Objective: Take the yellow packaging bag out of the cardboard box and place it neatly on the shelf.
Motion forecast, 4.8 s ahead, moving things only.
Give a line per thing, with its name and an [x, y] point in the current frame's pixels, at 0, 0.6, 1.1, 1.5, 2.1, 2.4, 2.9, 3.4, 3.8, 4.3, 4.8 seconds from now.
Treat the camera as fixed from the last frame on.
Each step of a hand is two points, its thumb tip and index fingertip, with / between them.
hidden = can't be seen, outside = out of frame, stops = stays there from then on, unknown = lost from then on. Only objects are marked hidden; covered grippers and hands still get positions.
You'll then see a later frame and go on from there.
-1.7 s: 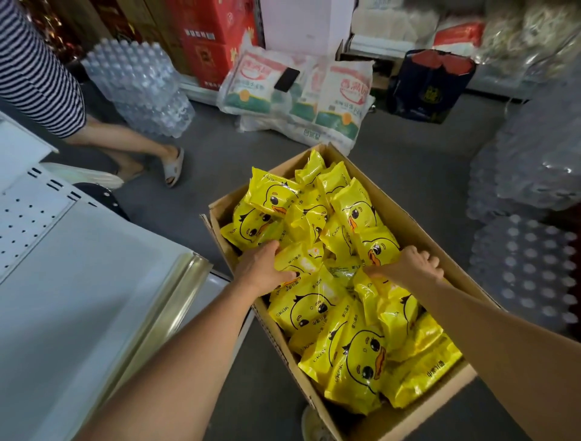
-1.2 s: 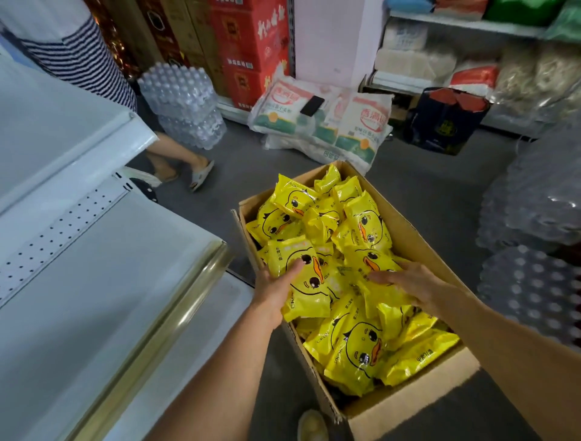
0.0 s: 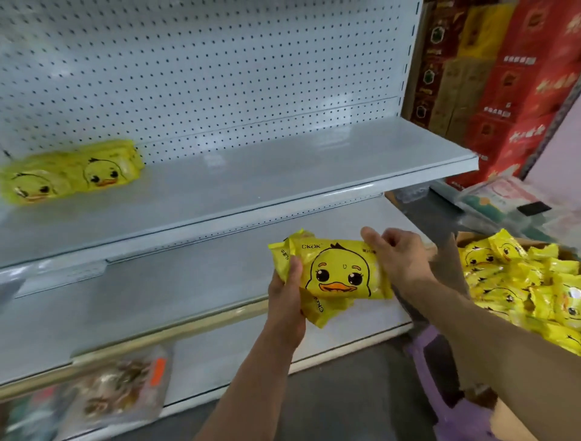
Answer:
yellow duck-print packet: [343, 269] [130, 260] [41, 230] [52, 209] [56, 194] [47, 193] [34, 194] stops
yellow duck-print packet: [309, 293] [65, 299] outside outside outside outside [25, 202] [85, 177] [93, 174] stops
left hand: [298, 258]/[303, 251] [36, 261]/[67, 260] outside outside outside outside [7, 204]/[30, 201] [64, 170]/[61, 167] [71, 164]/[66, 163] [72, 158]/[73, 152] [166, 179]/[170, 176]
right hand: [363, 228]/[383, 253] [111, 259]/[119, 253] [14, 227]/[20, 224] [33, 204]/[40, 198] [29, 188]/[59, 173] [25, 175]/[52, 161] [38, 172]/[47, 180] [110, 164]/[108, 167] [116, 166]/[114, 165] [127, 166]/[132, 165] [196, 182]/[193, 185]

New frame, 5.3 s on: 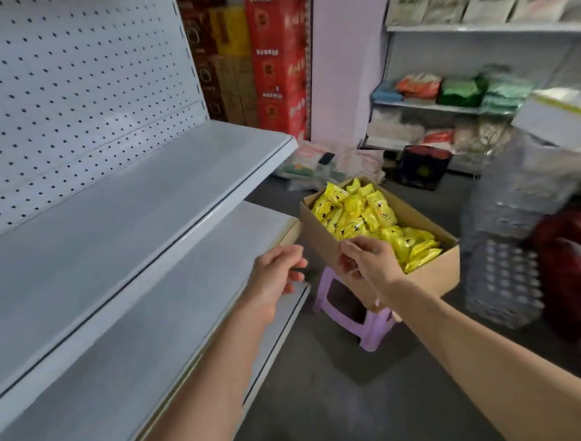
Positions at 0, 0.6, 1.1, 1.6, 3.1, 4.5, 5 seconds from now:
yellow duck-print packet: hidden hidden [386, 227] [384, 219] [229, 290] outside outside
yellow duck-print packet: hidden [369, 186] [358, 195] [355, 193] [181, 338] hidden hidden
left hand: [299, 250]/[303, 251] [365, 214]/[364, 216] [361, 201]/[343, 205] [349, 192]/[348, 197] [176, 303]/[169, 308] unknown
right hand: [343, 246]/[338, 250] [405, 223]/[403, 226] [396, 225]/[380, 218] [386, 216]/[384, 214] [238, 262]/[231, 270] outside outside

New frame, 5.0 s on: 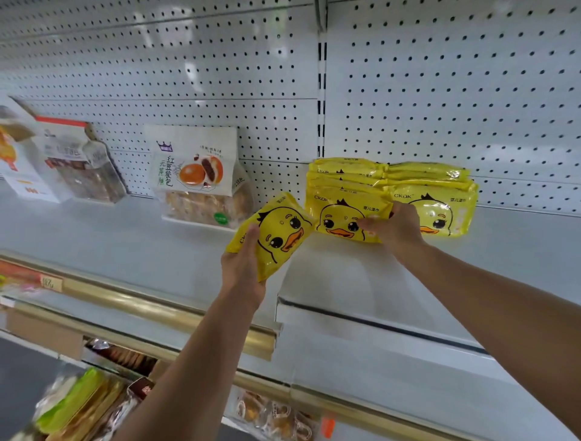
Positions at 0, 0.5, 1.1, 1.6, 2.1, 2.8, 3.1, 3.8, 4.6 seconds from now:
yellow duck-print packet: [272, 235] [312, 239] [401, 250] [442, 235] [432, 225] stops
left hand: [260, 224]/[264, 224] [270, 217]/[294, 223] [351, 221]/[358, 240] [374, 225]/[354, 197] [361, 239]/[348, 193] [454, 243]/[417, 213] outside unknown
right hand: [356, 224]/[372, 219] [351, 204]/[353, 223] [453, 232]/[443, 247] [491, 228]/[483, 237] [475, 217]/[469, 229] [558, 276]/[543, 277] outside unknown

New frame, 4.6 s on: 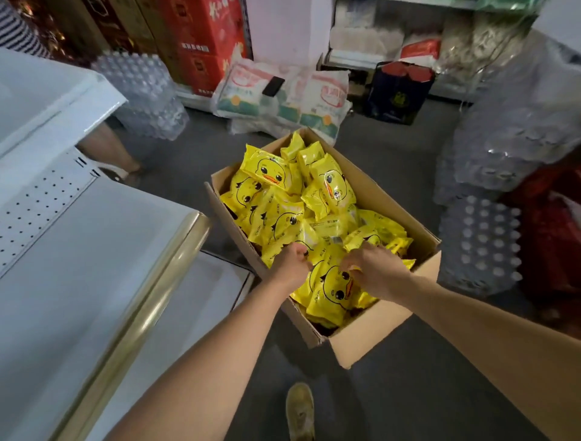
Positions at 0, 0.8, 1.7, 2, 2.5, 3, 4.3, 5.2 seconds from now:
yellow duck-print packet: [334, 290] [326, 282] [286, 348] outside hidden hidden hidden hidden
yellow duck-print packet: [310, 277] [309, 283] [228, 372] outside hidden hidden hidden hidden
left hand: [311, 264]/[307, 251] [317, 268]/[307, 258] [187, 326]/[217, 298] outside unknown
right hand: [354, 267]/[337, 264] [350, 273]/[339, 273] [277, 356]/[273, 296] outside unknown

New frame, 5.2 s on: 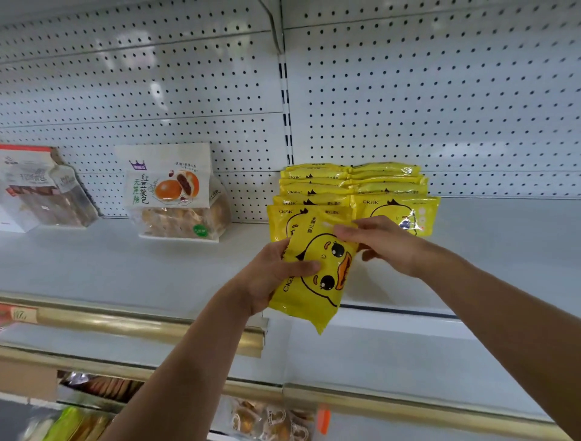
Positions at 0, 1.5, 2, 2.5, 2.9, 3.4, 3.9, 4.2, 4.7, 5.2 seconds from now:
yellow duck-print packet: [315, 270] [398, 228] [404, 227] stops
left hand: [319, 269]/[320, 249] [377, 209]/[371, 195] [414, 265]/[414, 262] outside unknown
right hand: [333, 231]/[331, 242] [428, 236]/[432, 233] [476, 284]/[476, 277] outside unknown

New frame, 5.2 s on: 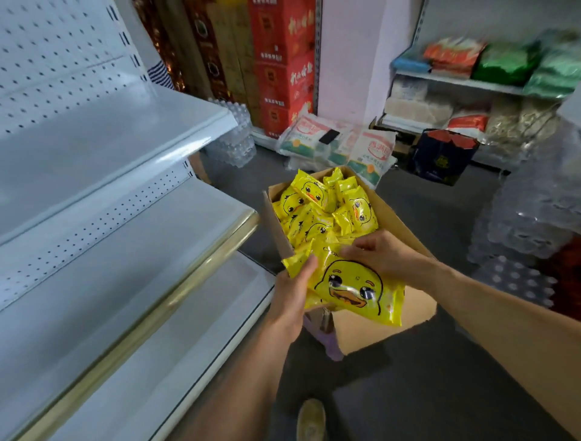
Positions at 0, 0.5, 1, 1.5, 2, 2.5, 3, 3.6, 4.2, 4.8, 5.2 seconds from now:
yellow duck-print packet: [355, 286] [183, 370] outside hidden hidden hidden hidden hidden hidden hidden hidden
yellow duck-print packet: [304, 266] [112, 349] outside hidden hidden hidden hidden outside outside outside outside
left hand: [319, 255]/[318, 254] [101, 353]/[119, 356] outside unknown
right hand: [336, 249]/[347, 265] [200, 329]/[207, 324] outside unknown

